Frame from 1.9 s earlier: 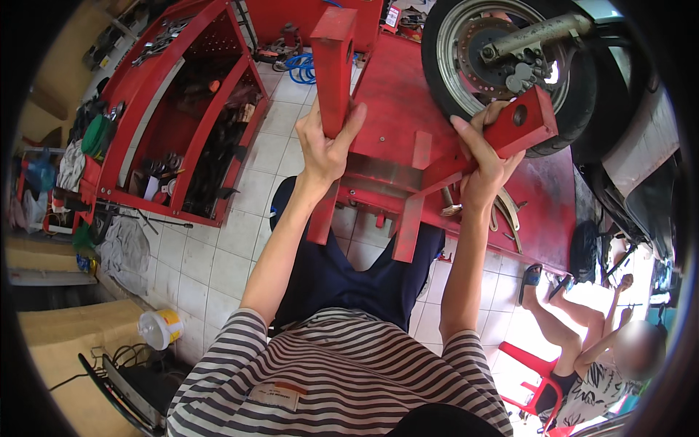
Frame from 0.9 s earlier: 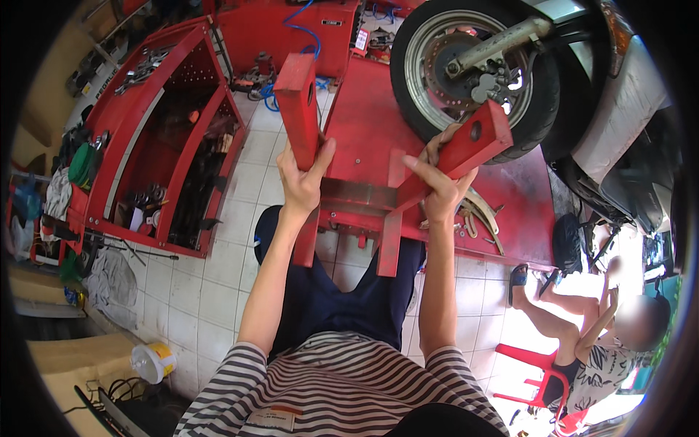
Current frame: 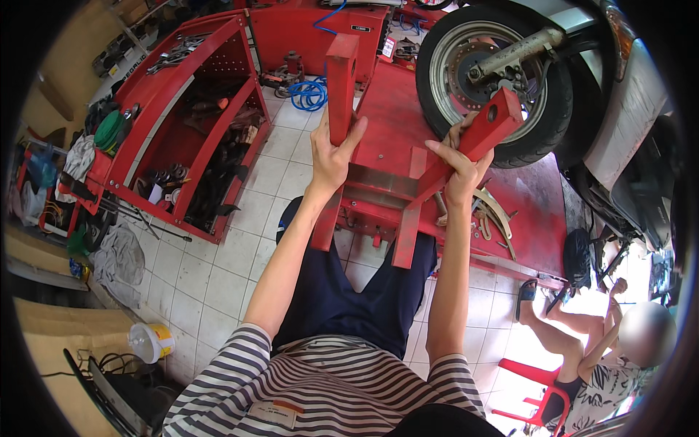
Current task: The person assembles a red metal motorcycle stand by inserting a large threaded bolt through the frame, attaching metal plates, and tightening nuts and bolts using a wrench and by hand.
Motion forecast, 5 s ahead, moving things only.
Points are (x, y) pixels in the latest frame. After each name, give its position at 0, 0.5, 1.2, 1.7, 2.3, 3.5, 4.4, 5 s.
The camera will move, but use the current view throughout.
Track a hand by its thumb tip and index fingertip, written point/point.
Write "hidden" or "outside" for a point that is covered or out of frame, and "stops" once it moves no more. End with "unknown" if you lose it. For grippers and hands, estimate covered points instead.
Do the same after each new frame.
red metal U-shaped stand: (381, 184) (382, 181) (383, 185) (383, 185) (387, 169) (389, 169) (396, 162) (388, 161)
large threaded bolt with star knob: (441, 206) (441, 206) (441, 206) (441, 206) (441, 206) (443, 202) (508, 167) (515, 167)
left hand: (361, 120)/(356, 121) (362, 120)/(357, 120) (361, 119)/(356, 115) (362, 119)/(356, 115) (376, 107)/(371, 103) (359, 112)/(359, 102) (364, 146)/(321, 143) (470, 163)/(463, 139)
right hand: (431, 145)/(460, 124) (437, 145)/(463, 122) (432, 143)/(460, 122) (432, 142)/(461, 120) (440, 129)/(469, 110) (448, 220)/(450, 208) (529, 178)/(527, 176) (552, 184)/(535, 176)

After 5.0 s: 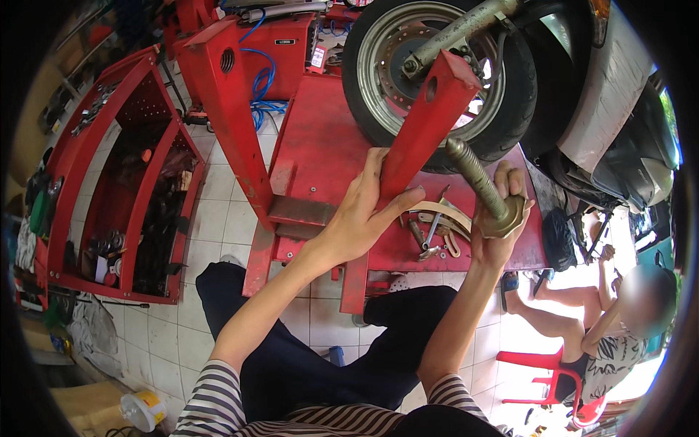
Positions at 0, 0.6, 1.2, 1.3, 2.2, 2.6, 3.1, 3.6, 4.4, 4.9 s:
red metal U-shaped stand: (306, 212) (311, 216) (304, 221) (303, 219) (306, 224) (276, 223) (290, 224) (293, 230) stops
large threaded bolt with star knob: (483, 188) (497, 187) (513, 178) (503, 166) (514, 159) (493, 106) (475, 111) (507, 130) (516, 152) (519, 157)
left hand: (418, 191)/(405, 159) (400, 203)/(400, 165) (398, 200)/(404, 166) (396, 191)/(403, 160) (263, 117)/(254, 140) (229, 148)/(210, 171) (239, 148)/(215, 147) (231, 172)/(200, 175) (225, 190)/(192, 195) (224, 184)/(193, 192)
right hand: (535, 199)/(509, 189) (538, 201)/(528, 192) (551, 197)/(547, 178) (547, 192)/(541, 168) (553, 197)/(546, 130) (528, 106)/(516, 72) (477, 132)/(499, 76) (567, 181)/(525, 87) (593, 186)/(528, 109) (568, 206)/(532, 125)

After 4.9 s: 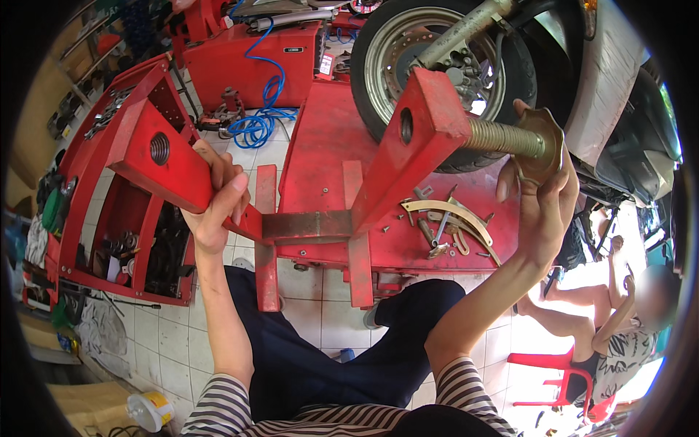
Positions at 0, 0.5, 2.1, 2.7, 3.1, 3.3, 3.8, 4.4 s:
large threaded bolt with star knob: (511, 140) (510, 138) (515, 143) (517, 146) (504, 133) (499, 128) (505, 136) (519, 151)
left hand: (242, 176)/(212, 184) (243, 176)/(213, 185) (243, 176)/(214, 186) (242, 173)/(215, 185) (241, 164)/(215, 176) (241, 162)/(216, 172) (243, 168)/(213, 177) (242, 179)/(211, 189)
right hand: (561, 181)/(525, 114) (588, 159)/(529, 104) (577, 165)/(526, 105) (570, 130)/(518, 103) (552, 118)/(499, 95) (562, 122)/(516, 94) (519, 179)/(536, 97) (543, 140)/(529, 103)

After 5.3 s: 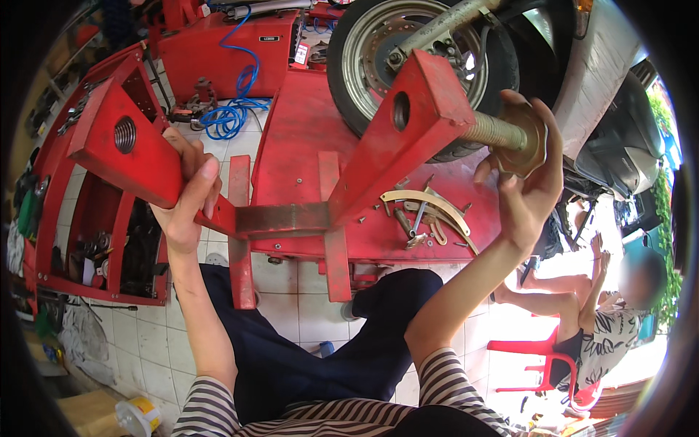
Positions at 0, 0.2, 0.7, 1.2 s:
large threaded bolt with star knob: (501, 133) (493, 127) (491, 123) (485, 116)
left hand: (213, 161)/(185, 176) (214, 155)/(187, 168) (212, 157)/(187, 167) (212, 153)/(189, 160)
right hand: (559, 187)/(514, 95) (566, 166)/(500, 84) (541, 150)/(533, 84) (540, 160)/(523, 82)

